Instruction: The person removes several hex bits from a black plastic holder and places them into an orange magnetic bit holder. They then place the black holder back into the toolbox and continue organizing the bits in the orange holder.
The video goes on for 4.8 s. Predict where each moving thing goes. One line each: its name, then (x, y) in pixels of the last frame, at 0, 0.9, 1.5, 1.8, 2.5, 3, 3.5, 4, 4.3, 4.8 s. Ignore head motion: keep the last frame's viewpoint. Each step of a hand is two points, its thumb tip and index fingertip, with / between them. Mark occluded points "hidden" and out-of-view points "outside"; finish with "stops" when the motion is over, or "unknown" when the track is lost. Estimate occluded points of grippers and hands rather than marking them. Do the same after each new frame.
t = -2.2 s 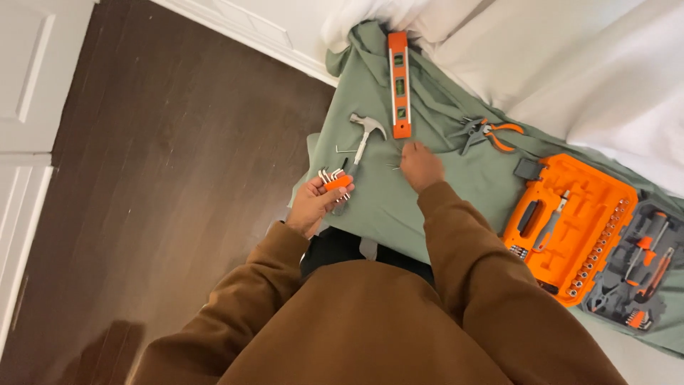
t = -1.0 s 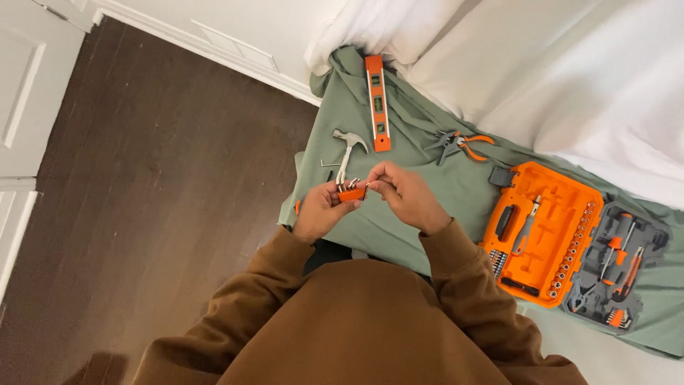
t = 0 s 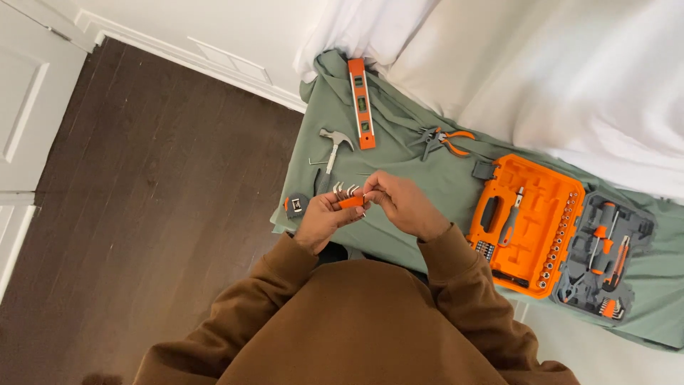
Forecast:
orange hex key holder with keys: (352, 202) (368, 201) (388, 202) (394, 207) (391, 213) (382, 207) (369, 209) (324, 204) (298, 206) (286, 209)
medium silver hex key: (362, 199) (385, 215) (405, 191) (409, 193) (399, 199) (388, 201) (371, 197) hidden hidden hidden
left hand: (366, 209)/(361, 196) (382, 204)/(380, 193) (402, 212)/(397, 187) (408, 213)/(405, 193) (407, 218)/(405, 209) (394, 215)/(388, 207) (387, 213)/(381, 197) (338, 207)/(331, 192) (311, 210)/(303, 196) (298, 211)/(290, 197)
right hand: (365, 191)/(368, 194) (383, 205)/(385, 205) (409, 184)/(409, 183) (417, 182)/(415, 183) (407, 187)/(405, 189) (390, 196)/(390, 196) (375, 191)/(377, 189) (339, 168)/(340, 167) (323, 165)/(324, 165) (320, 162)/(326, 158)

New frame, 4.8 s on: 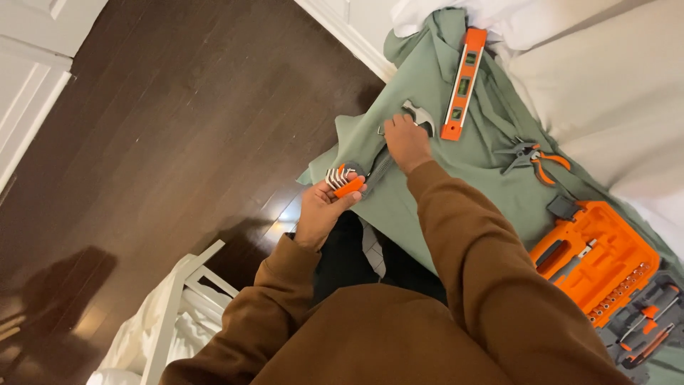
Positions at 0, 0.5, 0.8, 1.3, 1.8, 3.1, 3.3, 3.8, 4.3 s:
orange hex key holder with keys: (348, 187) (364, 183) (408, 187) (473, 213) (486, 225) (475, 230) (478, 236) (486, 230) (492, 226)
medium silver hex key: (382, 132) (408, 139) (466, 169) (522, 225) (537, 241) (507, 241) (504, 238) (507, 220) hidden
left hand: (362, 195)/(357, 175) (379, 192)/(374, 169) (425, 201)/(424, 171) (483, 231)/(491, 203) (494, 241)/(502, 222) (488, 247)/(492, 225) (493, 252)/(501, 228) (510, 248)/(510, 210) (496, 218)/(501, 205)
right hand: (386, 138)/(395, 137) (396, 151)/(404, 133) (469, 165)/(470, 155) (542, 214)/(536, 201) (554, 231)/(547, 222) (513, 230)/(509, 230) (515, 228)/(511, 233) (504, 249)/(523, 217) (491, 240)/(512, 212)

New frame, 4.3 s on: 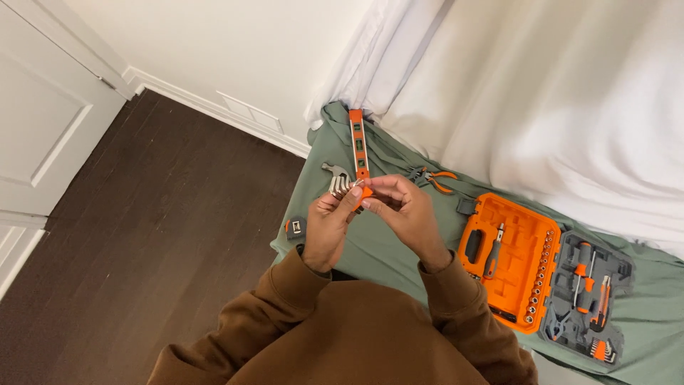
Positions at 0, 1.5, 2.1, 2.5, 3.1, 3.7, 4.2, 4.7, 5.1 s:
orange hex key holder with keys: (360, 195) (371, 204) (369, 207) (371, 208) (373, 205) (374, 203) (369, 210) (371, 210) (373, 203)
left hand: (359, 188)/(365, 183) (372, 188)/(386, 189) (371, 193)/(376, 204) (372, 197)/(375, 209) (376, 191)/(372, 209) (389, 180)/(374, 200) (377, 199)/(375, 203) (382, 200)/(382, 209) (383, 188)/(384, 189)
right hand: (358, 200)/(367, 182) (361, 207)/(367, 204) (366, 211)/(374, 210) (366, 213)/(374, 212) (364, 208)/(373, 207) (366, 205)/(375, 205) (367, 216)/(373, 215) (366, 215)/(375, 215) (367, 206)/(371, 206)

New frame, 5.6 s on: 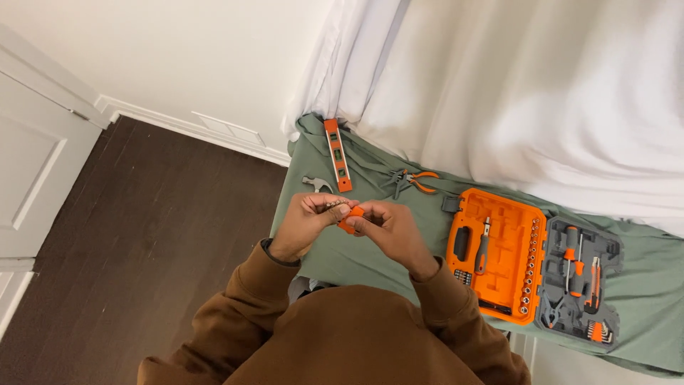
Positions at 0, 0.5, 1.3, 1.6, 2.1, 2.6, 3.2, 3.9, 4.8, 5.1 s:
orange hex key holder with keys: (352, 218) (354, 215) (341, 223) (328, 236) (320, 236) (322, 226) (332, 220) (337, 222) (336, 230) (337, 228)
left hand: (353, 204)/(354, 200) (352, 201)/(356, 201) (340, 217)/(347, 213) (328, 233)/(331, 229) (327, 235)/(327, 229) (332, 226)/(330, 219) (340, 221)/(338, 215) (349, 223)/(348, 217) (347, 229)/(346, 226) (349, 226)/(348, 225)
right hand: (345, 219)/(347, 219) (351, 217)/(352, 213) (340, 224)/(337, 227) (358, 234)/(357, 233) (354, 216)/(356, 213) (353, 208)/(356, 209) (347, 197)/(345, 199) (342, 206)/(342, 209) (339, 214)/(342, 217) (341, 214)/(342, 214)

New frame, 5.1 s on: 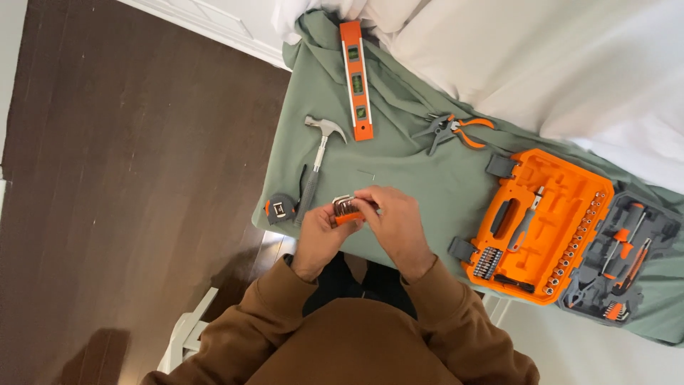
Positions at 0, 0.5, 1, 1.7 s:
orange hex key holder with keys: (348, 217) (342, 217) (330, 218) (322, 227)
left hand: (366, 217)/(364, 213) (367, 215)/(363, 215) (346, 223)/(343, 209) (334, 231)/(333, 216)
right hand: (355, 199)/(356, 198) (351, 205)/(353, 203) (379, 173)/(381, 172) (386, 181)/(380, 179)

